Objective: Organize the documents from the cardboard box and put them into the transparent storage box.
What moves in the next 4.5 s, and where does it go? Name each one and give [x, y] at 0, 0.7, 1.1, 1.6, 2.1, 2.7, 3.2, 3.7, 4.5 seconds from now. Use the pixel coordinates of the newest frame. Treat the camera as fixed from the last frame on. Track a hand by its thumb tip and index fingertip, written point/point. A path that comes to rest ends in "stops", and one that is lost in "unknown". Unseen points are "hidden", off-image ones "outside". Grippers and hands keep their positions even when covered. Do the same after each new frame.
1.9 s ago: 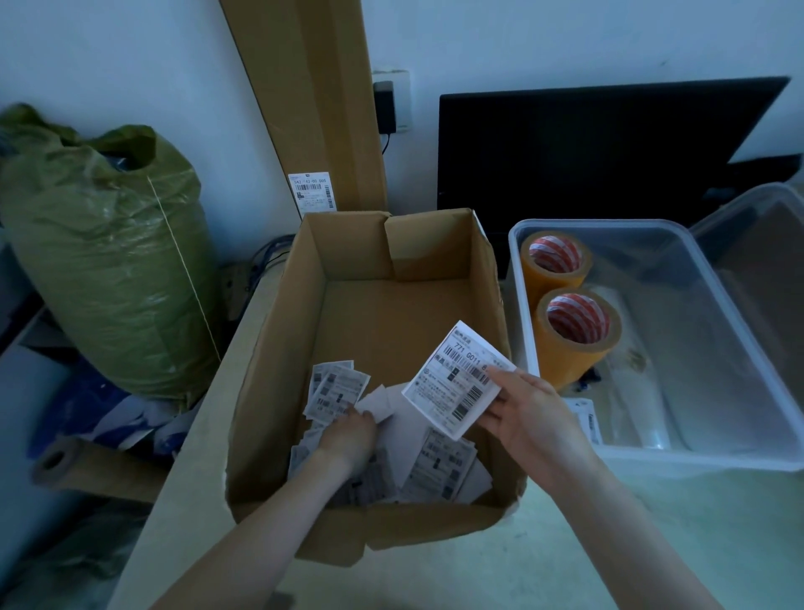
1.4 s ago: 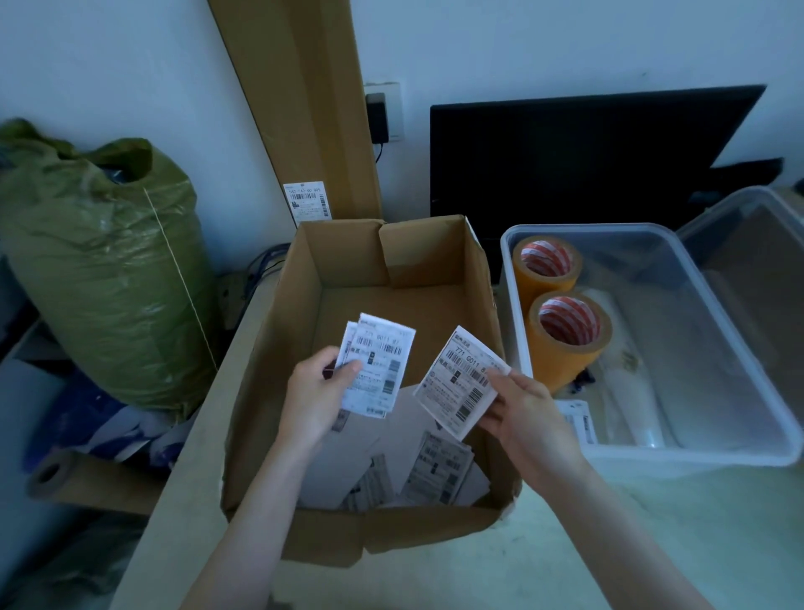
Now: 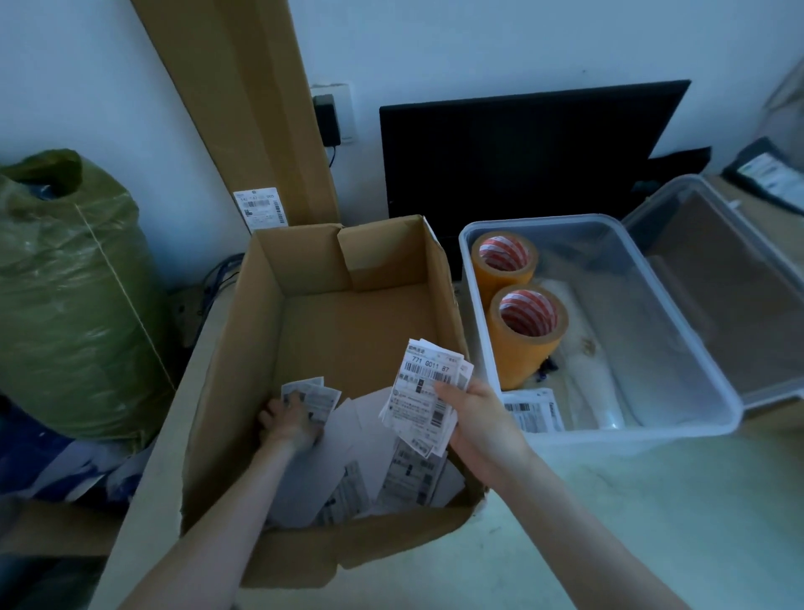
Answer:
left hand: [320, 427]/[295, 398] [317, 440]/[285, 402] [307, 401]/[317, 400] [352, 362]/[360, 370] [324, 352]/[336, 351] [379, 364]/[380, 361] [315, 410]/[289, 402] [319, 424]/[287, 409] [308, 389]/[312, 392]

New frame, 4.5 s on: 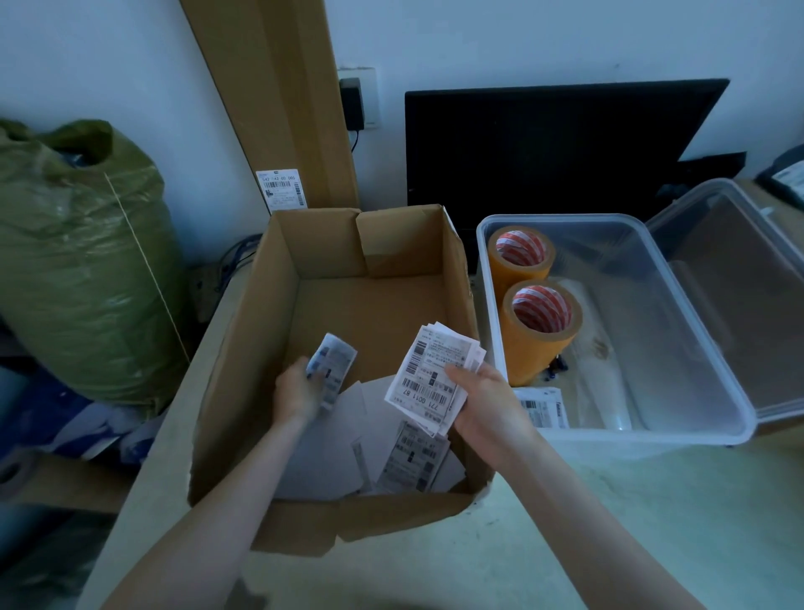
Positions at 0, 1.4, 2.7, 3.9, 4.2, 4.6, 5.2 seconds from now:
stack of white shipping labels: [435, 379] [473, 369] [463, 398] [589, 388] [543, 400] [539, 406] [539, 406]
left hand: [317, 369]/[321, 373] [417, 453]/[416, 409] [438, 332]/[432, 339] [514, 338]/[516, 322] [482, 344]/[485, 330] [459, 354]/[468, 345] [384, 354]/[397, 348]
right hand: [444, 368]/[432, 346] [486, 356]/[472, 333] [464, 373]/[437, 364] [600, 389]/[590, 381] [562, 408]/[546, 397] [567, 401]/[543, 390] [519, 351]/[511, 355]

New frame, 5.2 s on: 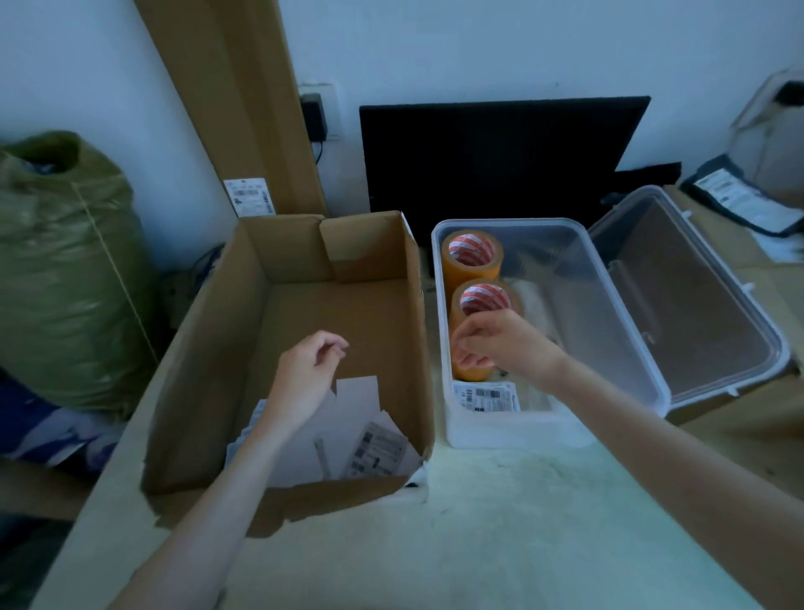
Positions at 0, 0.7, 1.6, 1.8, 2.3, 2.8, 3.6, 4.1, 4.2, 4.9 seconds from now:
second stack of white shipping labels: hidden hidden [287, 381] [291, 366] [352, 367] [345, 359] [328, 353] [334, 362] [334, 365] [334, 376]
left hand: [336, 347]/[350, 342] [304, 434]/[287, 391] [287, 361]/[288, 358] [281, 353]/[280, 358] [286, 400]/[292, 372] [275, 333]/[270, 320] [292, 374]/[298, 363] [274, 321]/[298, 339] [285, 322]/[305, 335] [311, 323]/[326, 309]
right hand: [460, 342]/[453, 345] [356, 369]/[349, 361] [357, 371]/[349, 365] [355, 339]/[346, 357] [362, 356]/[348, 347] [363, 342]/[342, 333] [351, 341]/[336, 332] [355, 355]/[342, 345] [355, 359]/[341, 348] [350, 368]/[332, 363]

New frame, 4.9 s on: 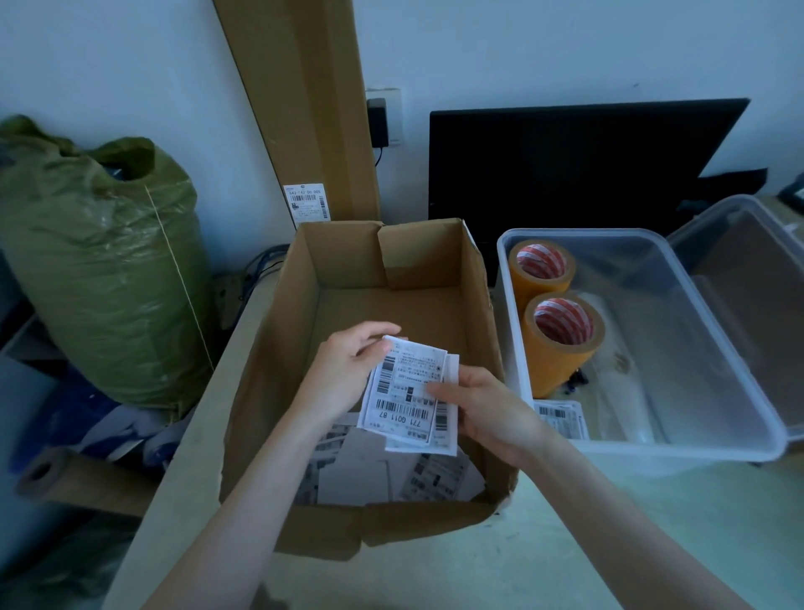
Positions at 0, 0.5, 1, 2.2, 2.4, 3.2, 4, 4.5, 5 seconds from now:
second stack of white shipping labels: [411, 394] [435, 381] [452, 388] [436, 400] [437, 399] [452, 392] [494, 371] [501, 379] [486, 385]
left hand: [388, 338]/[402, 323] [381, 359]/[389, 344] [372, 493]/[371, 425] [404, 344]/[409, 349] [403, 343]/[408, 348] [389, 375]/[404, 357] [411, 415]/[400, 394] [437, 464]/[427, 464] [374, 340]/[374, 332]
right hand: [428, 386]/[409, 380] [449, 378]/[430, 367] [466, 384]/[451, 366] [452, 375]/[427, 366] [458, 369]/[432, 364] [470, 371]/[450, 357] [513, 362]/[499, 334] [520, 372]/[506, 343] [504, 369]/[489, 346]

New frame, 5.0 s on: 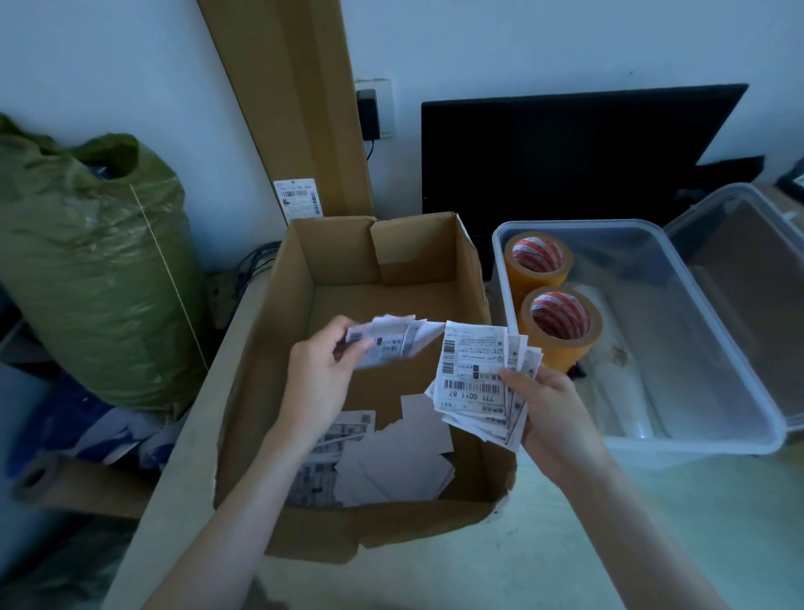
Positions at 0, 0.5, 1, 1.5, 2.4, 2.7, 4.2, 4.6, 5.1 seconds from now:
second stack of white shipping labels: [482, 382] [475, 386] [459, 377] [454, 369] [467, 366] [467, 366] [472, 369] [438, 374] [436, 365]
left hand: [369, 339]/[368, 331] [412, 379]/[406, 364] [421, 406]/[430, 390] [410, 411]/[432, 380] [416, 404]/[417, 376] [370, 374]/[374, 364] [344, 289]/[349, 269] [367, 318]/[370, 300] [352, 325]/[362, 334]
right hand: [501, 367]/[486, 343] [485, 364]/[466, 354] [503, 332]/[463, 337] [470, 365]/[457, 344] [468, 367]/[464, 336] [471, 367]/[467, 335] [467, 365]/[465, 341] [445, 371]/[433, 350] [452, 371]/[446, 347]

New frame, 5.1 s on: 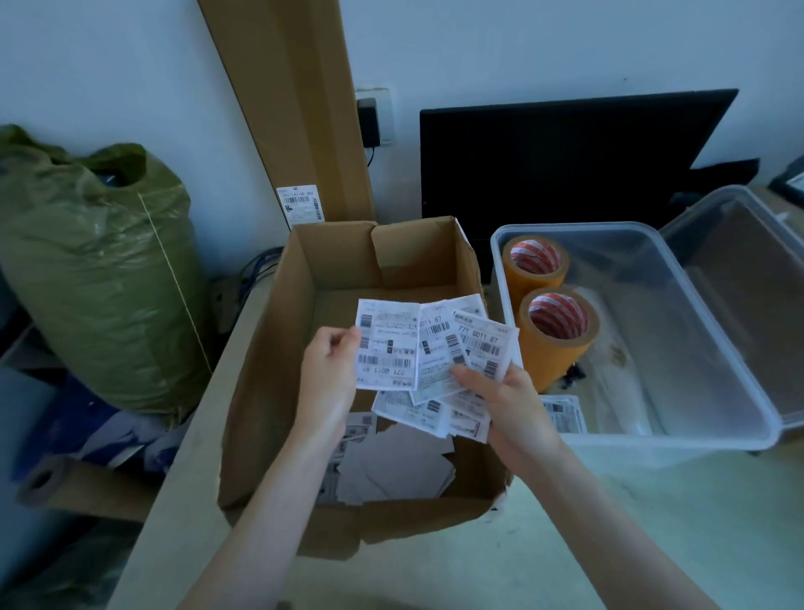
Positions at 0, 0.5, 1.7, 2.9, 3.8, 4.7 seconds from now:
second stack of white shipping labels: [435, 365] [440, 375] [383, 394] [516, 365] [539, 419] [539, 419]
left hand: [353, 325]/[362, 334] [411, 351]/[394, 328] [372, 399]/[366, 375] [477, 322]/[490, 335] [442, 365]/[457, 366] [432, 432]/[413, 401]
right hand: [450, 370]/[445, 346] [431, 388]/[420, 368] [408, 392]/[403, 379] [546, 354]/[538, 353] [588, 390]/[560, 382] [515, 373]/[501, 371]

